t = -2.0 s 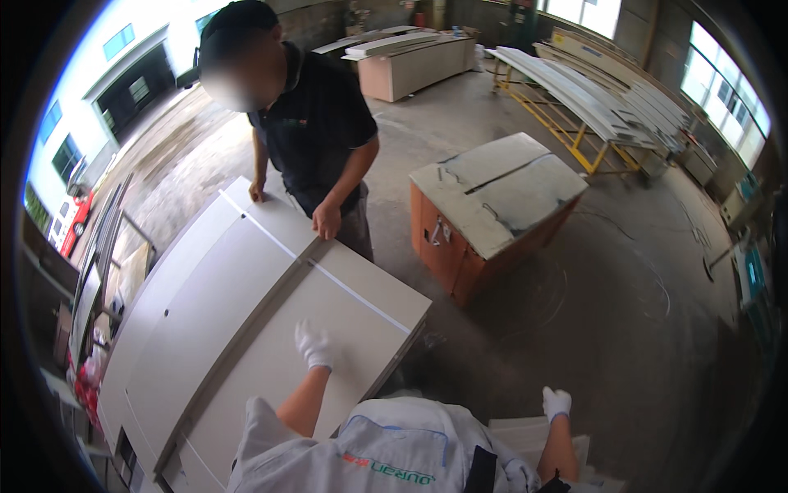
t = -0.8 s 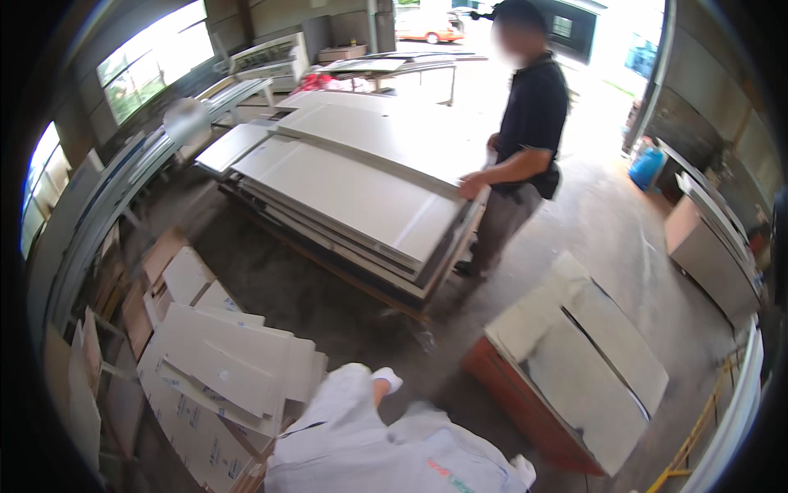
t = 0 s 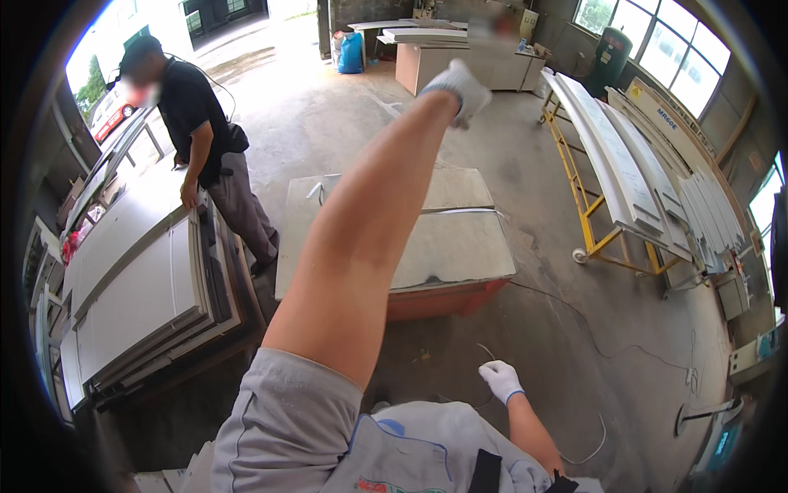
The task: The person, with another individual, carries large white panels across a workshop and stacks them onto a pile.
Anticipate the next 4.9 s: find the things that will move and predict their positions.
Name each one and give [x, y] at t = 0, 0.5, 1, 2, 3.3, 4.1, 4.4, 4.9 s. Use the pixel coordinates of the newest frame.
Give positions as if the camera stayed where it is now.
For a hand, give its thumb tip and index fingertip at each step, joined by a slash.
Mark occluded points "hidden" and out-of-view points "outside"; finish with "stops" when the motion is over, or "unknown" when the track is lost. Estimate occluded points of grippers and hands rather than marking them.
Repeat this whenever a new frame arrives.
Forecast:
left hand: [473, 94]/[461, 100] [508, 190]/[502, 181] [447, 393]/[441, 402] [532, 194]/[523, 199] [476, 127]/[474, 133] [470, 76]/[468, 78] [498, 108]/[497, 111] [484, 56]/[483, 60]
right hand: [483, 376]/[484, 376] [527, 398]/[530, 404] [574, 302]/[579, 309] [563, 201]/[567, 203] [535, 118]/[538, 118] [509, 69]/[510, 70] [489, 48]/[490, 50] [472, 45]/[470, 48]

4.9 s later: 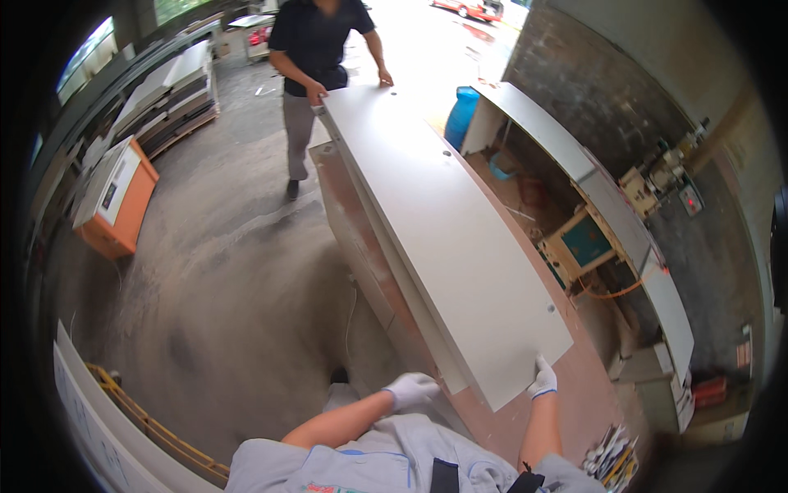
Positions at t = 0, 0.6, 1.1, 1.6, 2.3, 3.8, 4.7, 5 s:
long white panel bundle: [441, 228] [398, 228] [266, 215] [184, 208] [119, 203] [110, 159] [116, 149] [116, 149]
white plastic strap: [92, 235] [92, 235] [92, 235] [92, 235] [92, 235] [92, 235] [98, 240] [91, 175]
left hand: [432, 388]/[429, 385] [409, 392]/[410, 388] [212, 332]/[216, 321] [135, 273]/[142, 271] [104, 242]/[109, 241] [76, 223]/[77, 224] [99, 175]/[102, 177] [91, 170]/[92, 169]
right hand: [540, 356]/[531, 353] [498, 372]/[483, 366] [348, 345]/[342, 341] unknown

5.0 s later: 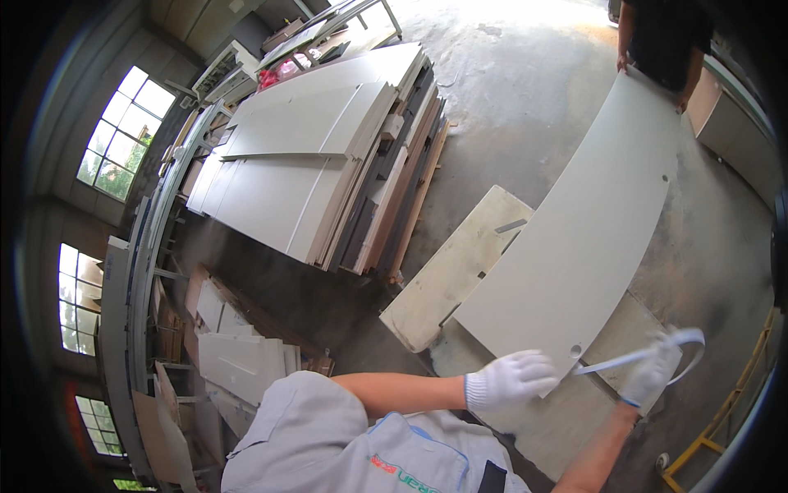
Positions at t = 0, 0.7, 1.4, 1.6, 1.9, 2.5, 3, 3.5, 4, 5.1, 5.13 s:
long white panel bundle: [591, 228] [591, 228] [591, 228] [592, 225] [597, 225] [598, 218] [597, 220] [597, 220] [601, 222] [460, 387] [453, 391]
white plastic strap: [640, 355] [503, 292] [488, 332] [450, 326] [450, 326] [450, 326] [450, 326] [450, 326] [460, 322] [297, 466] [293, 469]
left hand: [528, 389]/[549, 377] [428, 208]/[431, 198] [484, 277]/[484, 267] [460, 306]/[457, 297] [467, 325]/[459, 327] [493, 325]/[489, 333] [491, 325]/[487, 334] [490, 324]/[486, 334] [503, 310]/[494, 316] [368, 406]/[368, 395] [364, 406]/[364, 393]
right hand: [658, 355]/[659, 343] [651, 422]/[660, 416] [579, 397]/[577, 402] [548, 379]/[560, 381] [552, 378]/[560, 381] [556, 376]/[563, 380] [556, 377]/[562, 381] [556, 378]/[563, 381] [561, 374]/[564, 376] [430, 460]/[441, 464] [424, 462]/[436, 466]

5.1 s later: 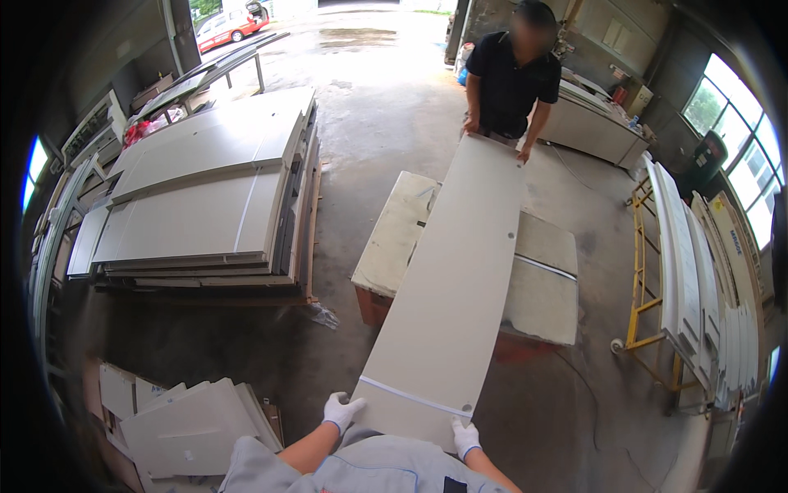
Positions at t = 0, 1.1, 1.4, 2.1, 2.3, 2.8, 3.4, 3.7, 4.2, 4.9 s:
long white panel bundle: [456, 277] [412, 404] [412, 421] [419, 423] [417, 414] [433, 408] [412, 399] stops
white plastic strap: [415, 397] outside outside outside outside outside outside stops
left hand: [364, 400]/[350, 397] outside outside outside outside outside outside outside unknown
right hand: [453, 417]/[461, 422] outside outside outside outside outside outside outside outside outside

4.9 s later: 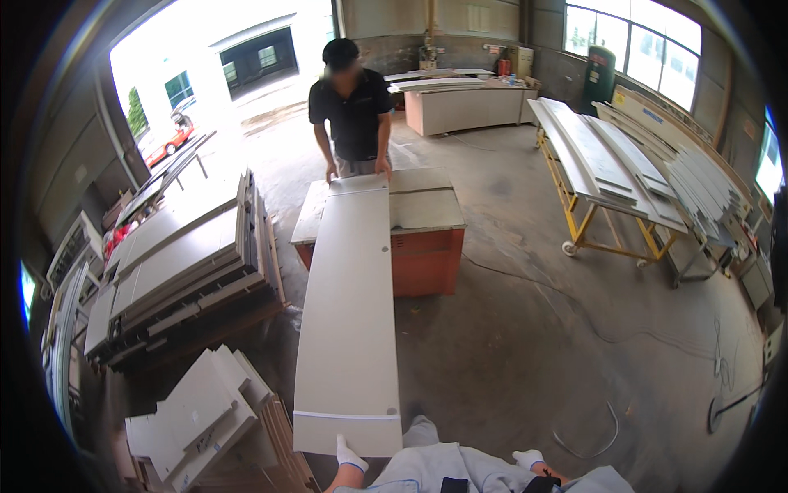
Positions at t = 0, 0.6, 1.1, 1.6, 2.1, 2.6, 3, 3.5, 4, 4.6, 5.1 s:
long white panel bundle: [350, 302] [369, 303] [340, 285] [273, 261] [226, 260] [198, 284] [186, 284] [192, 285] [207, 270] [217, 250] [217, 250]
white plastic strap: [346, 417] [373, 428] [310, 387] [224, 334] [169, 315] [147, 313] [127, 308] [128, 308] hidden hidden [227, 241]
left hand: [338, 434]/[353, 432] [363, 442]/[375, 442] [287, 395]/[296, 413] [194, 335]/[200, 345] [148, 312]/[152, 322] [130, 305]/[133, 319] [123, 308]/[124, 321] [122, 312]/[125, 321] [126, 316]/[125, 319] [175, 286]/[177, 281] [203, 266]/[206, 262]
right hand: [513, 453]/[516, 461] [502, 414]/[505, 417] [356, 323]/[364, 329] [282, 245]/[280, 249] [221, 258]/[220, 264] [192, 264]/[195, 271] [166, 287]/[168, 287] [161, 304]/[164, 314] [161, 300]/[168, 311] [195, 309]/[211, 315] [237, 238]/[252, 238]

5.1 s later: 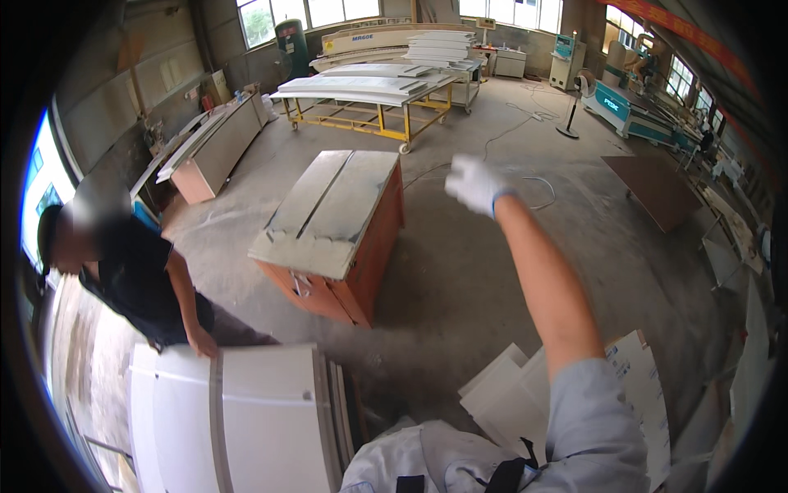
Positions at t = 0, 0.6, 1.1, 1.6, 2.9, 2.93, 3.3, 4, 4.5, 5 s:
left hand: [304, 456]/[291, 455] [352, 271]/[347, 255] [376, 255]/[366, 245] [384, 161]/[376, 156] [349, 143]/[347, 150] [344, 142]/[343, 149] [302, 143]/[302, 149] [292, 169]/[293, 173] [230, 129]/[229, 132] [230, 144]/[231, 147]
right hand: [453, 186]/[458, 173] [556, 429]/[561, 435] [545, 311]/[545, 316] [509, 187]/[510, 187] [378, 108]/[378, 111] [376, 108]/[376, 110] [344, 114]/[347, 115] [279, 106]/[279, 108] [268, 111]/[269, 111] [226, 119]/[227, 120]

